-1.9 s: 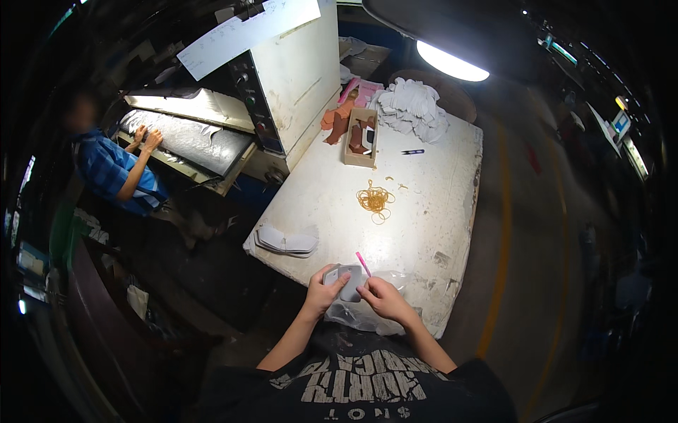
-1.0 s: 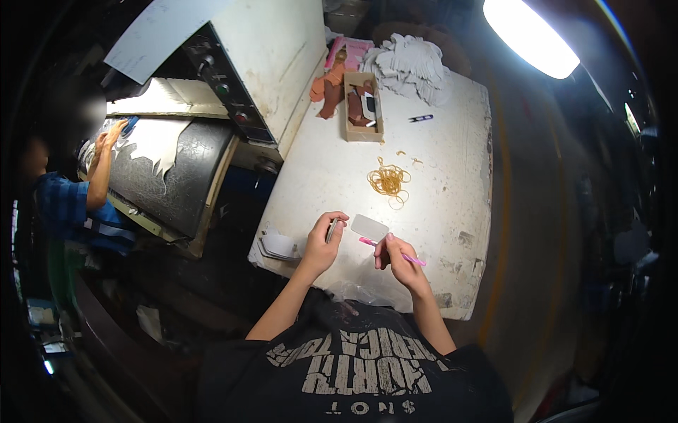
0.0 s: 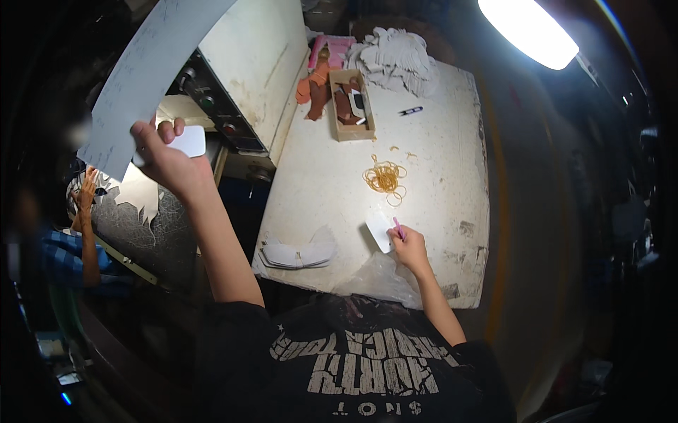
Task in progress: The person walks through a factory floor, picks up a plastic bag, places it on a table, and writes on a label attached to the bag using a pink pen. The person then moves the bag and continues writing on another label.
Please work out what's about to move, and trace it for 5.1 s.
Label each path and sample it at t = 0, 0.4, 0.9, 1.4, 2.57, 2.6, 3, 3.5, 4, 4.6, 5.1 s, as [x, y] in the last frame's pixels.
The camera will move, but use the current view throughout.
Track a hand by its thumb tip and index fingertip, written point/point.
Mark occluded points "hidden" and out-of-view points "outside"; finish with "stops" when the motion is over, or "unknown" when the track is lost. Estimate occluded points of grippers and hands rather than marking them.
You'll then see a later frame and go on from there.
pink pen: [399, 229] [422, 239] [420, 245] [423, 251] [425, 230] [426, 229] [452, 225] [435, 233] [416, 244] [409, 248] [409, 247]
pink pen cap: hidden hidden [397, 262] [391, 267] [384, 253] [385, 252] [398, 250] [391, 257] stops
white label tag: [380, 233] [397, 238] [423, 219] [422, 219] [416, 224] [416, 227] [408, 233] [397, 235] stops
stack of white label tags: [178, 144] [323, 233] [366, 254] [373, 267] hidden hidden hidden hidden hidden hidden hidden
long white paper strip with notes: [143, 74] [348, 199] [373, 215] stops
left hand: [139, 124]/[148, 120] [315, 209]/[317, 208] [375, 249]/[380, 238] [387, 266]/[384, 263] [377, 256]/[377, 247] [377, 256]/[377, 246] [391, 252]/[391, 244] [387, 259]/[385, 251] stops
right hand: [391, 234]/[393, 236] [404, 240]/[400, 243] [421, 223]/[403, 226] [437, 227]/[408, 238] [420, 237]/[428, 238] [422, 238]/[427, 239] [455, 207]/[447, 212] [427, 215]/[412, 224] [406, 221]/[400, 233] stops

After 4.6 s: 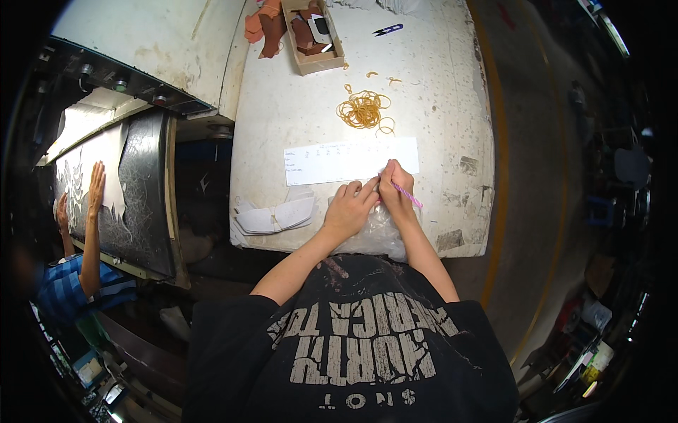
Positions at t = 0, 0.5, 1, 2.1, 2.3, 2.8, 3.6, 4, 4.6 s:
right hand: [387, 163]/[384, 173] [391, 161]/[387, 172] [394, 159]/[388, 172] [401, 159]/[393, 171] [399, 159]/[392, 171] [399, 158]/[392, 170] [402, 157]/[395, 170] [394, 164]/[389, 177] [394, 164]/[390, 176]

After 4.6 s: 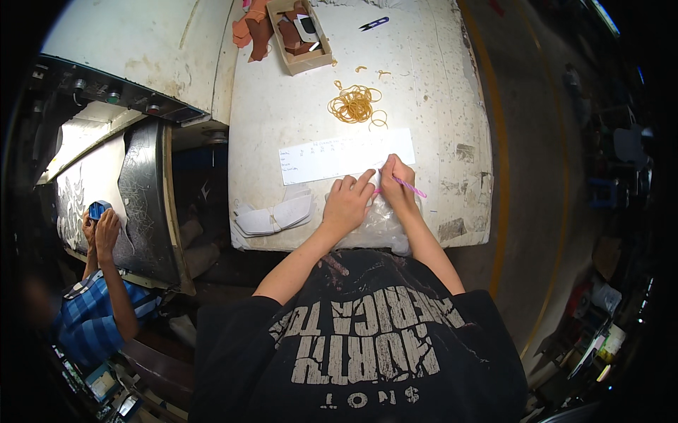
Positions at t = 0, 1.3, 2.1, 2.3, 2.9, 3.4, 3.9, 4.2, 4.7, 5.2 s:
pink pen: [405, 184] [405, 187] [406, 188] [407, 188] [407, 189] [409, 192] [406, 191] [407, 192] [407, 191] [413, 196]
right hand: [389, 156]/[387, 169] [390, 160]/[388, 172] [393, 160]/[390, 172] [395, 159]/[390, 172] [397, 158]/[391, 170] [396, 164]/[391, 176] [393, 164]/[390, 176] [394, 164]/[390, 176] [397, 162]/[392, 173] [403, 167]/[395, 178]

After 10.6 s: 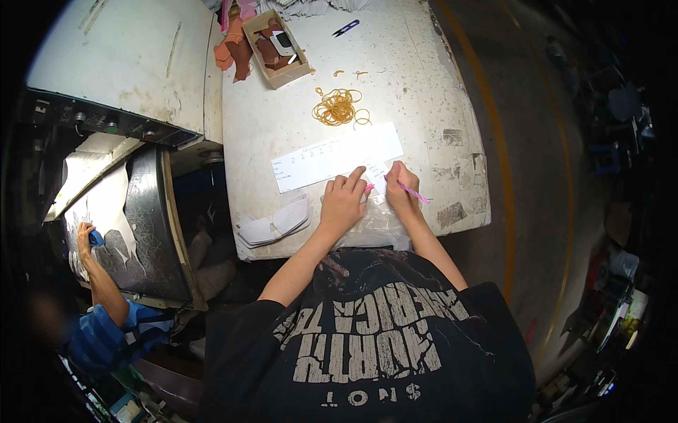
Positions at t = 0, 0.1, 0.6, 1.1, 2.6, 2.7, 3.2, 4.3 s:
pink pen: [408, 190] [408, 189] [405, 197] [407, 198] [410, 209] [409, 209] [410, 207] [414, 204]
right hand: [392, 164]/[389, 174] [391, 164]/[388, 175] [388, 171]/[387, 181] [389, 172]/[387, 181] [394, 182]/[392, 192] [393, 184]/[392, 193] [393, 180]/[391, 190] [400, 178]/[397, 188]

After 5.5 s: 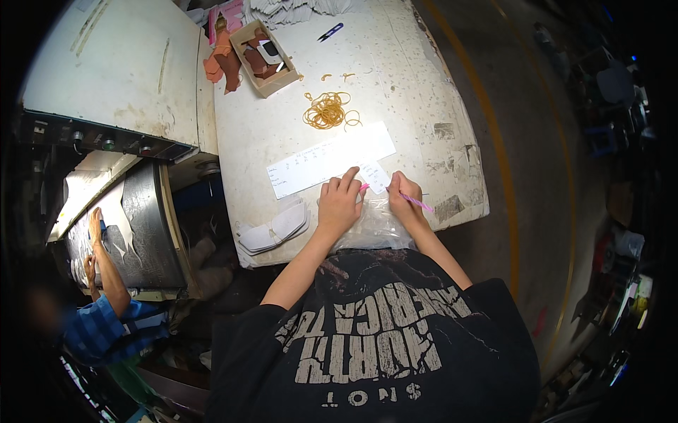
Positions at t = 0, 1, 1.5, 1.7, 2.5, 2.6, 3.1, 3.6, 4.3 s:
pink pen: [410, 199] [413, 199] [413, 199] [413, 199] [429, 182] [432, 185] [404, 170] [390, 160] [364, 164]
pink pen cap: hidden [364, 187] [365, 186] [365, 186] [364, 188] [360, 187] [347, 191] [352, 192] [353, 193]
white label tag: [375, 178] [375, 178] [375, 178] [375, 178] [375, 178] [371, 173] [371, 171] [375, 162] [392, 156]
right hand: [393, 175]/[393, 186] [395, 174]/[393, 185] [397, 174]/[395, 184] [398, 173]/[396, 183] [410, 161]/[402, 176] [412, 159]/[404, 174] [383, 147]/[379, 150] [373, 137]/[372, 141] [348, 142]/[346, 152]

